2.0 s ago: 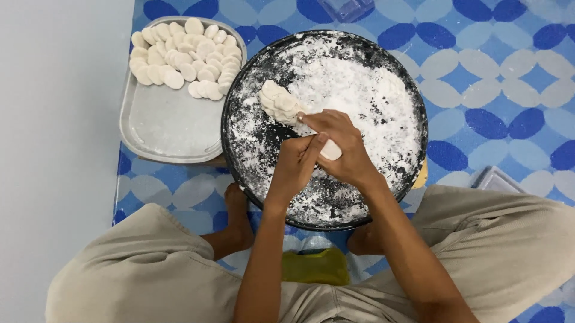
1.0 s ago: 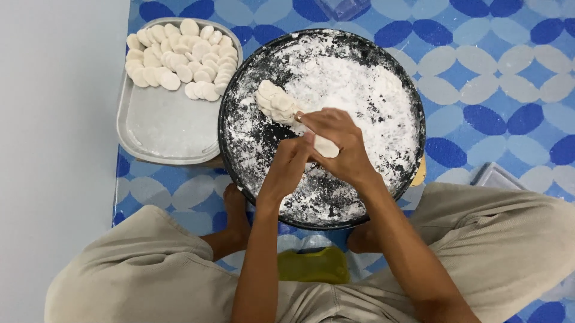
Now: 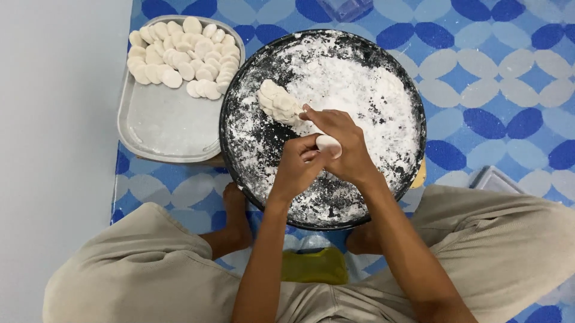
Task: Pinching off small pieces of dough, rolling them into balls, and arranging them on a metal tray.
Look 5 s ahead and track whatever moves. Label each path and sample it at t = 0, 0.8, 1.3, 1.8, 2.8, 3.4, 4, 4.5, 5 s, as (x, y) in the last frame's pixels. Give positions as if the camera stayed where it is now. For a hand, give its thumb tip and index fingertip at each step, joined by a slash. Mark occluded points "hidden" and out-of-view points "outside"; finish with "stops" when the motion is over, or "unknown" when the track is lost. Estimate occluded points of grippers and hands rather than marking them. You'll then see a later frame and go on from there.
left hand: (335, 155)/(337, 152) (334, 150)/(335, 158) (333, 153)/(324, 174) (328, 144)/(323, 171) (335, 152)/(336, 160) (323, 139)/(332, 141) (331, 155)/(332, 141) (329, 147)/(336, 149) (332, 154)/(335, 144)
right hand: (299, 154)/(307, 111) (298, 154)/(298, 113) (322, 157)/(303, 114) (300, 147)/(311, 106) (299, 148)/(309, 115) (299, 142)/(313, 101) (297, 154)/(321, 93) (294, 150)/(324, 96) (315, 158)/(316, 96)

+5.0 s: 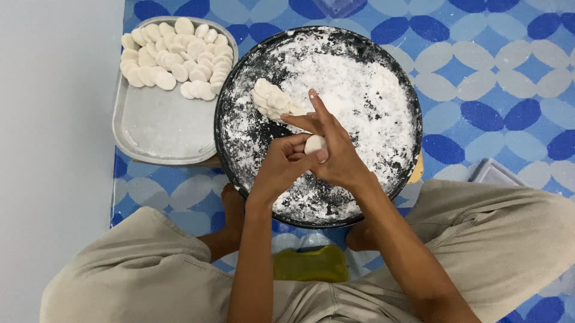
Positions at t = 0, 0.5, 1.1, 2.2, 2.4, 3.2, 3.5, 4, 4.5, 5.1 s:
small white dough disc: (316, 147) (318, 145) (323, 142) (326, 145) (324, 139) (316, 139) (316, 136) (307, 128) (306, 125) (298, 128)
left hand: (328, 152)/(331, 142) (322, 148)/(322, 148) (324, 145)/(330, 139) (319, 136)/(329, 152) (333, 148)/(333, 164) (328, 151)/(327, 160) (312, 134)/(322, 147) (308, 126)/(321, 124) (310, 128)/(313, 117) (292, 124)/(301, 119)
right hand: (310, 157)/(311, 93) (287, 148)/(320, 92) (290, 149)/(329, 86) (292, 149)/(334, 91) (293, 146)/(339, 85) (298, 142)/(332, 84) (304, 138)/(335, 81) (302, 136)/(329, 80) (300, 131)/(340, 80) (295, 140)/(317, 89)

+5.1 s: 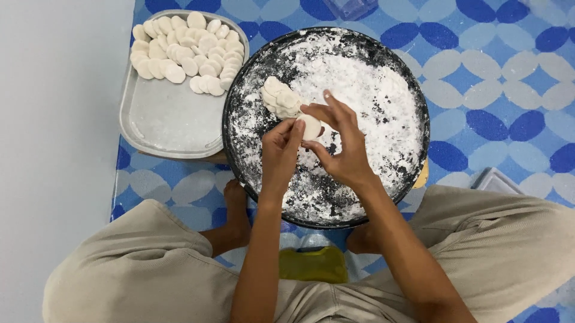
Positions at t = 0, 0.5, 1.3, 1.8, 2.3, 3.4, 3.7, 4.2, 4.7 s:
small white dough disc: (308, 127) (309, 120) (312, 128) (301, 119) (311, 119) (312, 131) (311, 131) (315, 126) (291, 120)
left hand: (303, 124)/(311, 119) (310, 124)/(313, 115) (309, 122)/(315, 117) (301, 122)/(304, 110) (313, 125)/(315, 114) (305, 122)/(313, 120) (298, 121)/(311, 120) (313, 124)/(311, 111) (291, 119)/(287, 107)
right hand: (304, 140)/(331, 89) (306, 136)/(315, 108) (302, 135)/(314, 112) (317, 127)/(312, 113) (319, 123)/(318, 109) (306, 138)/(310, 115) (302, 142)/(311, 116) (307, 137)/(318, 103) (298, 152)/(296, 105)

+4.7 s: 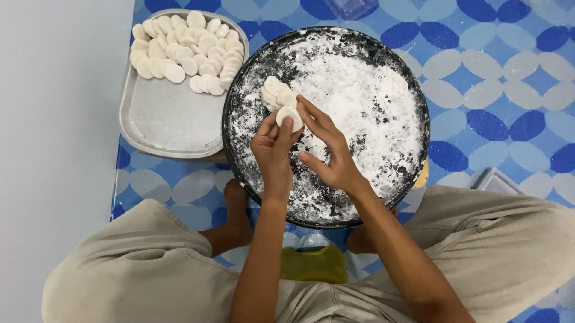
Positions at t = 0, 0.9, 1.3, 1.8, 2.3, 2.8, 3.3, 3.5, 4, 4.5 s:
small white dough disc: (289, 119) (312, 117) (321, 123) (344, 140) (327, 153) (325, 151) (332, 149) (330, 153) (329, 147) (329, 147)
left hand: (290, 118)/(286, 107) (318, 124)/(307, 104) (326, 134)/(312, 114) (339, 135)/(342, 133) (321, 155)/(322, 148) (314, 148)/(316, 136) (317, 153)/(317, 148) (321, 165)/(320, 149) (320, 156)/(321, 146) (320, 155)/(320, 148)
right hand: (296, 152)/(295, 105) (321, 124)/(318, 106) (334, 127)/(334, 107) (362, 145)/(348, 121) (336, 152)/(333, 144) (338, 148)/(333, 140) (335, 153)/(338, 143) stops

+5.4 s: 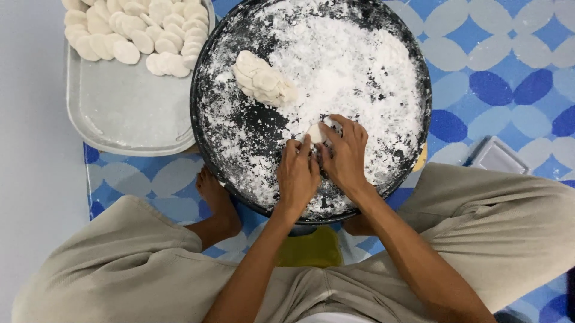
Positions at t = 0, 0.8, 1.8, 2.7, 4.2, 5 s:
small white dough disc: (316, 134) (317, 142) (321, 143) (315, 139) (308, 145) (307, 137)
left hand: (312, 158)/(308, 138) (311, 152)/(314, 139) (314, 152)/(318, 142) (310, 145)/(315, 133) (306, 135)/(309, 136) (297, 132)/(308, 146)
right hand: (322, 145)/(320, 127) (322, 150)/(318, 137) (326, 145)/(327, 139) (322, 144)/(316, 137) (312, 142)/(312, 131) (316, 139)/(315, 129)

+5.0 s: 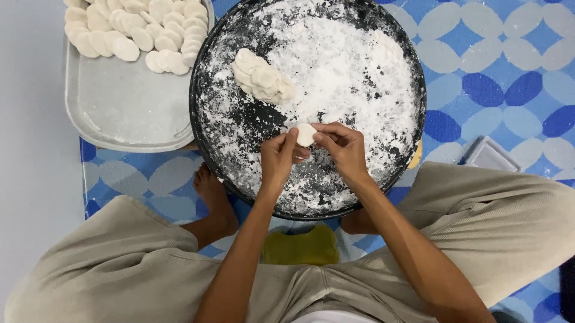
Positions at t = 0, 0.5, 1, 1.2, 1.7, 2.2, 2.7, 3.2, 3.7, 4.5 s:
small white dough disc: (305, 135) (309, 140) (343, 99) (342, 101) (341, 99) (341, 98) (344, 96) (345, 96) (343, 102) (344, 103)
left hand: (295, 129)/(305, 143) (300, 133)/(308, 143) (297, 140)/(298, 133) (298, 141)/(300, 136) (290, 151)/(295, 148) (274, 159)/(280, 154) (272, 161)/(278, 154) (274, 161)/(279, 156) (267, 158)/(272, 153) (274, 158)/(278, 152)
right hand: (313, 137)/(313, 126) (307, 142)/(308, 128) (347, 117)/(351, 103) (345, 114)/(357, 96) (335, 109)/(344, 90) (337, 106)/(336, 90) (332, 104)/(343, 86) (337, 107)/(341, 87) (341, 111)/(345, 93) (346, 111)/(349, 96)

